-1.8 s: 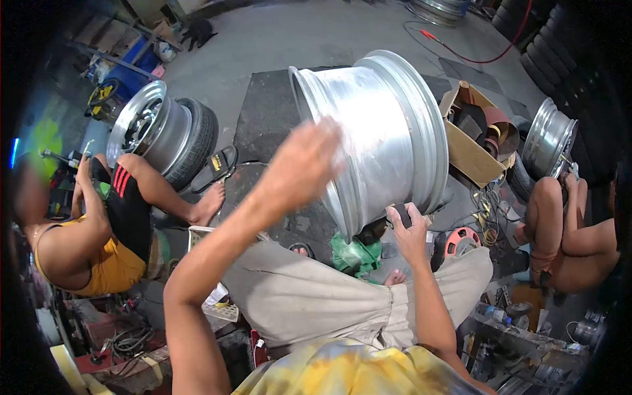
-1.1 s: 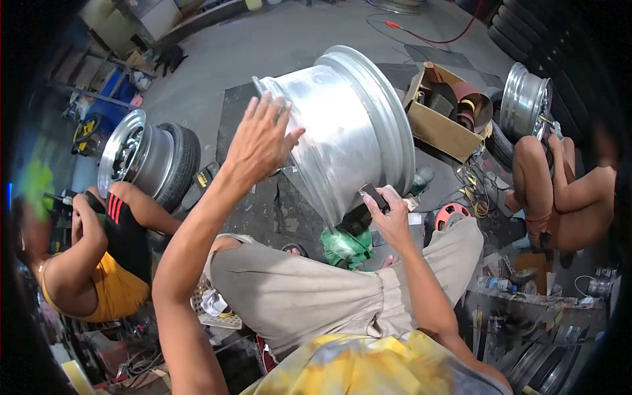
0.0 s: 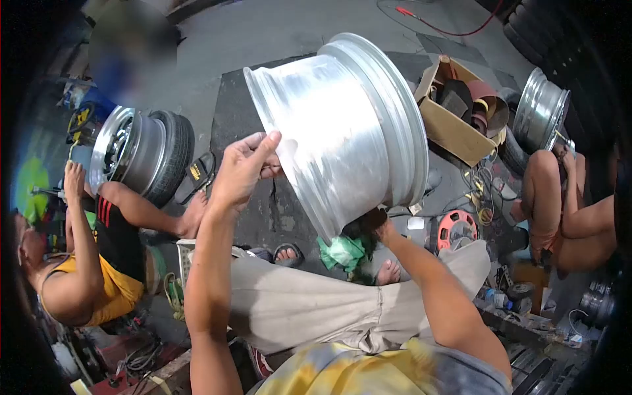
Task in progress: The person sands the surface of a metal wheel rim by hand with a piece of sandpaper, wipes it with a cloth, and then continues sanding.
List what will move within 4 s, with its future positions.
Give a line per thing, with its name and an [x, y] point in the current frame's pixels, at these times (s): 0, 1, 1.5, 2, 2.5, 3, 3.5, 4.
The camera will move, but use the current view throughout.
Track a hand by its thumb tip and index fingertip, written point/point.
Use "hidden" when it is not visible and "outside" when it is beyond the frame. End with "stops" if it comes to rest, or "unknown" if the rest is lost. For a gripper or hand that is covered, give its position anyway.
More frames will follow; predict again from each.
cream-backed sandpaper piece: hidden [378, 176] [401, 117] [391, 93] [406, 124] [397, 100] [412, 143] [433, 145]
left hand: [272, 129]/[282, 142] [260, 68]/[254, 76] [260, 75]/[253, 78] [262, 78]/[254, 80] [260, 79]/[252, 78] [262, 77]/[253, 79] [260, 78]/[252, 79] [378, 103]/[370, 67]
right hand: [365, 224]/[361, 214] [371, 193]/[371, 177] [393, 132]/[394, 112] [380, 107]/[380, 85] [396, 136]/[395, 112] [390, 111]/[387, 90] [408, 147]/[405, 132] [419, 153]/[423, 132]

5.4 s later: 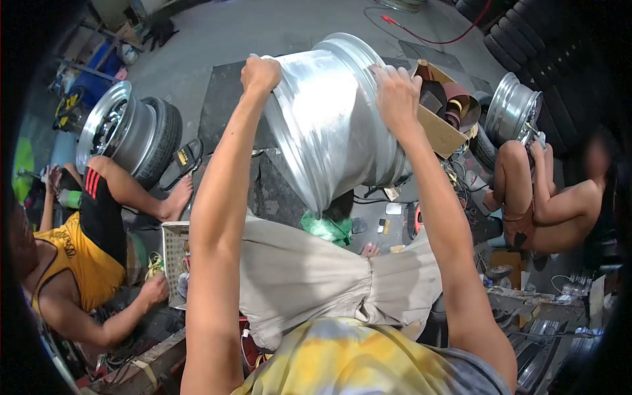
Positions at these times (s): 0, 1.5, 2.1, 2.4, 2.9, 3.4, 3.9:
cream-backed sandpaper piece: [380, 71] [398, 100] [367, 92] [372, 99] [358, 80] [363, 91] [360, 78]
right hand: [386, 88]/[378, 73] [397, 113]/[388, 101] [368, 99]/[361, 87] [375, 110]/[367, 95] [363, 89]/[351, 76] [368, 101]/[357, 90] [361, 87]/[354, 73]

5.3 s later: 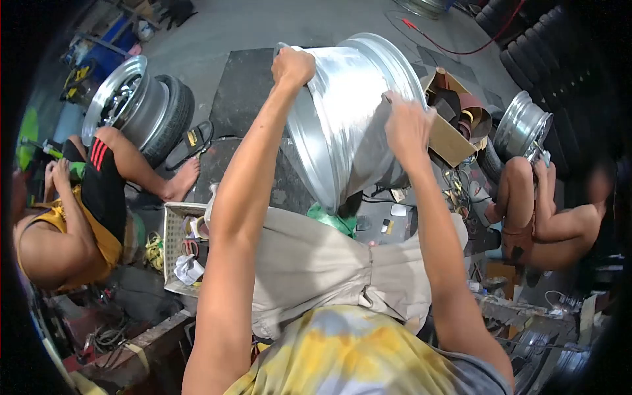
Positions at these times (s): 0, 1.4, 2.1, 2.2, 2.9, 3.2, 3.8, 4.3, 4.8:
large silver wheel rim: [354, 118] [366, 118] [370, 113] [370, 113] [360, 126] [348, 123] [337, 135] [340, 134] [356, 123]
cream-backed sandpaper piece: [393, 99] [452, 175] [448, 172] [450, 170] [416, 195] [386, 218] [370, 222] stops
reddish-brown sandpaper piece: hidden hidden hidden hidden hidden hidden hidden [403, 218] [412, 205]
left hand: [303, 51]/[296, 58] [379, 82]/[363, 52] [390, 204]/[393, 185] [397, 172]/[400, 156] [332, 55]/[314, 38] [307, 61]/[300, 69] [298, 59]/[294, 68] [291, 59]/[293, 66] [309, 65]/[307, 77]
right hand: [397, 109]/[389, 97] [441, 173]/[442, 167] [443, 163]/[440, 168] [443, 164]/[440, 168] [407, 203]/[409, 195] [383, 223]/[391, 216] [404, 217]/[406, 217] [404, 221]/[404, 220] [413, 205]/[415, 207]

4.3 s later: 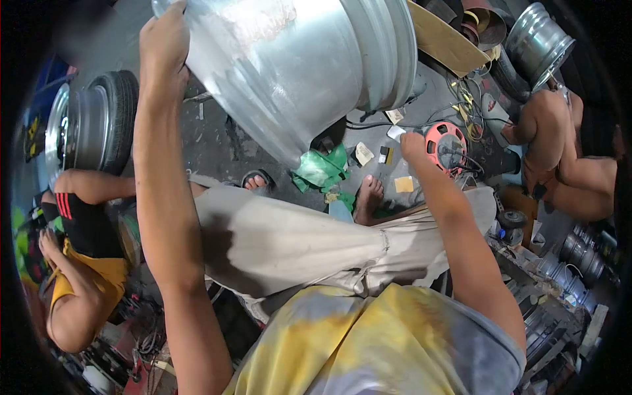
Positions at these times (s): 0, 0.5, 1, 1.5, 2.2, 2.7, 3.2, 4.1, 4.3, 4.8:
large silver wheel rim: [291, 64] [303, 46] [299, 37] [297, 36] [296, 36] [297, 38] [296, 36] [301, 37] [293, 49] [281, 35]
reddish-brown sandpaper piece: [405, 141] [412, 134] [426, 123] [406, 56] outside outside outside [418, 97] [447, 98] [429, 98]
yellowish tape strip: hidden hidden [408, 126] [407, 43] outside hidden hidden hidden hidden [410, 120]
left hand: [176, 6]/[188, 9] [193, 2]/[204, 16] outside/[200, 6] [185, 0]/[189, 12] [188, 0]/[192, 11] [190, 0]/[198, 12] outside/[199, 12] outside/[184, 13] outside [418, 150]/[408, 114]
right hand: [406, 144]/[406, 143] [413, 135]/[416, 138] [411, 134]/[422, 130] [397, 71]/[396, 47] [377, 10]/outside outside [393, 14]/outside [427, 94]/[422, 90] [458, 99]/[434, 96] [470, 96]/[415, 92]

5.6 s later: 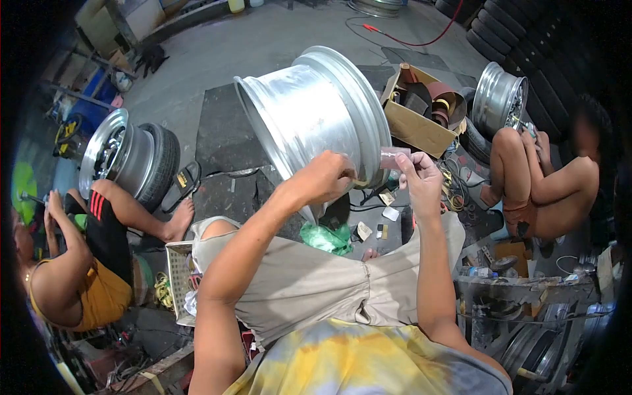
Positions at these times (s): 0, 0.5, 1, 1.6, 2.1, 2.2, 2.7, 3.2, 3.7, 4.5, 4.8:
reddish-brown sandpaper piece: [394, 158] [398, 144] [363, 107] [351, 94] [357, 121] [349, 111] [353, 116] [337, 94] [354, 117] [332, 82] [340, 91]
yellowish tape strip: [357, 182] [373, 162] [386, 144] [384, 123] [384, 165] [369, 156] [366, 162] hidden hidden hidden hidden
left hand: [347, 181]/[351, 178] [350, 137]/[354, 114] [262, 80]/[265, 61] [259, 91]/[255, 97] [260, 90]/[254, 96] [260, 91]/[255, 97] [261, 91]/[256, 99] [262, 94]/[258, 99] [261, 92]/[256, 98] [267, 95]/[262, 101] [271, 96]/[267, 103]
right hand: [399, 158]/[400, 164] [391, 144]/[396, 142] [361, 121]/[358, 102] [362, 108]/[346, 89] [361, 133]/[355, 118] [351, 124]/[346, 108] [358, 132]/[352, 114] [350, 113]/[341, 97] [359, 128]/[350, 107] [339, 93]/[335, 87] [346, 100]/[338, 91]

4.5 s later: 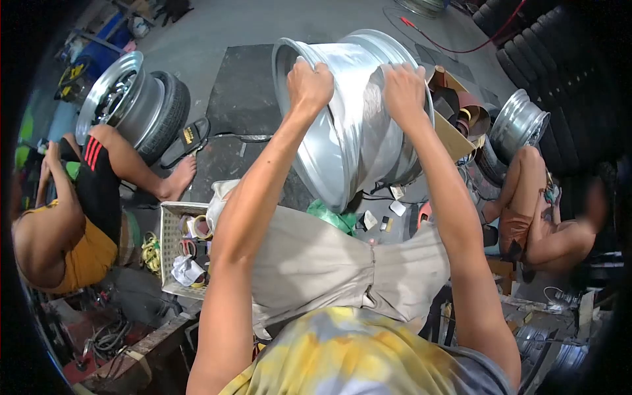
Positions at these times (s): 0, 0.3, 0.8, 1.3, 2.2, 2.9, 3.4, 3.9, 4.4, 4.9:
large silver wheel rim: [352, 117] [352, 117] [352, 115] [354, 115] [354, 115] [354, 116] [354, 118] [359, 111] [383, 111] [383, 111]
reddish-brown sandpaper piece: [386, 69] [393, 80] [383, 77] [396, 93] [391, 96] [389, 85] [375, 58] [422, 183] [432, 180] [419, 184]
left hand: [320, 63]/[310, 68] [325, 65]/[314, 71] [312, 61]/[304, 66] [315, 62]/[307, 67] [315, 63]/[307, 68] [319, 63]/[310, 69] [312, 60]/[305, 67] [352, 49]/[334, 23] [385, 236]/[385, 221] [416, 220]/[404, 206]
right hand: [391, 82]/[388, 75] [398, 91]/[391, 79] [392, 87]/[384, 77] [400, 100]/[391, 90] [397, 99]/[388, 89] [395, 92]/[387, 83] [383, 67]/[377, 61] [421, 186]/[421, 181] [435, 180]/[432, 179] [425, 181]/[418, 181]

